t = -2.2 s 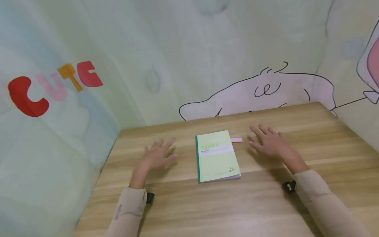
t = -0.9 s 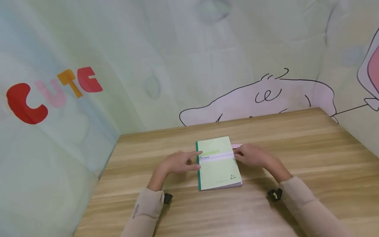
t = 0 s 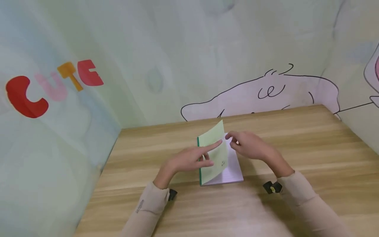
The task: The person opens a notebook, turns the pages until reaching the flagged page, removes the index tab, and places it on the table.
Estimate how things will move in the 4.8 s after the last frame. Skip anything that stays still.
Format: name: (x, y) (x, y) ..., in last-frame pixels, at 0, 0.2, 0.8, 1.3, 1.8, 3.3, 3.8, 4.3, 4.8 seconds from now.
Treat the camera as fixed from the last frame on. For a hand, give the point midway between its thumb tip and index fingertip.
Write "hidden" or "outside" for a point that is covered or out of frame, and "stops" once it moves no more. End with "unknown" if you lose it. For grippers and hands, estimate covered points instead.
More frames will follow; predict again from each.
green-covered notebook: (218, 159) (217, 158) (216, 159) (207, 159) (200, 161) (200, 164) (200, 163) (203, 162) (204, 163)
left hand: (210, 153) (209, 152) (192, 146) (172, 148) (161, 154) (164, 162) (165, 163) (168, 163) (168, 164)
right hand: (221, 141) (214, 139) (209, 140) (218, 141) (223, 156) (220, 156) (222, 153) (221, 144) (211, 142)

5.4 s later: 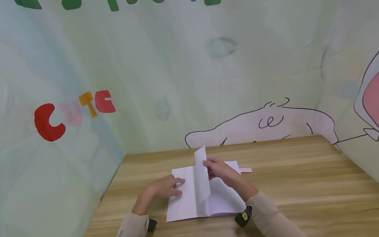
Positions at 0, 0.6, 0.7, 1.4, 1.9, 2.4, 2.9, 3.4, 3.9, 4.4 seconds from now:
left hand: (177, 186) (179, 168) (180, 168) (177, 180) (172, 186) (170, 190) stops
right hand: (195, 165) (184, 177) (182, 179) (190, 175) (211, 170) (228, 177) (228, 181) (226, 182) (229, 175) (228, 173)

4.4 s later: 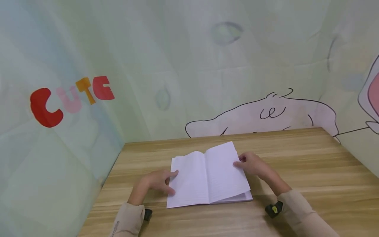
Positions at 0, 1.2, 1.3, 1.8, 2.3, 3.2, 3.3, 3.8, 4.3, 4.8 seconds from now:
left hand: (170, 181) (169, 179) (170, 179) (169, 179) (170, 181) (172, 171) (172, 171) (170, 172) (170, 173) (170, 178)
right hand: (228, 164) (209, 154) (206, 155) (192, 161) (183, 168) (182, 173) (186, 173) (204, 168) (223, 163) (228, 171)

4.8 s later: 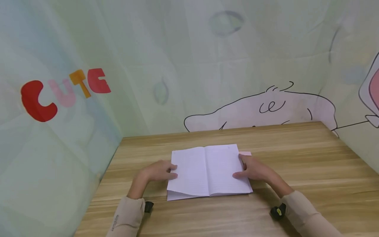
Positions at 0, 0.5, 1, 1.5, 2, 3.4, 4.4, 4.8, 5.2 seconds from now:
left hand: (169, 173) (166, 178) (166, 179) (166, 179) (163, 179) (165, 176) stops
right hand: (227, 166) (228, 167) (228, 168) (228, 167) (230, 166) (231, 158) (218, 150) (209, 149) (205, 147)

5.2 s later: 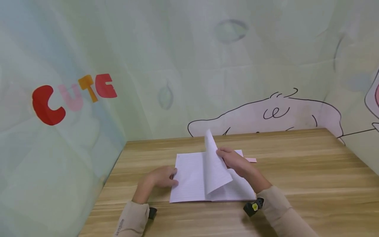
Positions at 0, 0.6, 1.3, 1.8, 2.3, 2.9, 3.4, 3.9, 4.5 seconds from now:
left hand: (169, 180) (169, 180) (167, 180) (172, 174) (177, 168) (175, 167) (175, 177) stops
right hand: (208, 152) (198, 153) (187, 165) (180, 171) (178, 172) (197, 166) (212, 165) (226, 167) (230, 168)

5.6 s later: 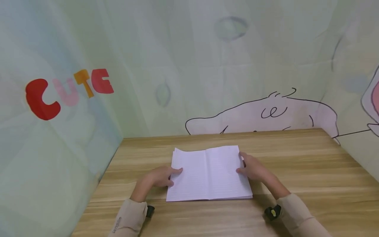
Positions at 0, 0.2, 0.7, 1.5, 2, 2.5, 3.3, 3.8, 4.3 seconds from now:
left hand: (171, 176) (172, 176) (172, 176) (171, 176) (171, 177) (171, 177) (172, 177) (178, 170) (182, 168)
right hand: (230, 161) (231, 158) (230, 161) (216, 151) (210, 152) (204, 155) (193, 164) (185, 170) (177, 169)

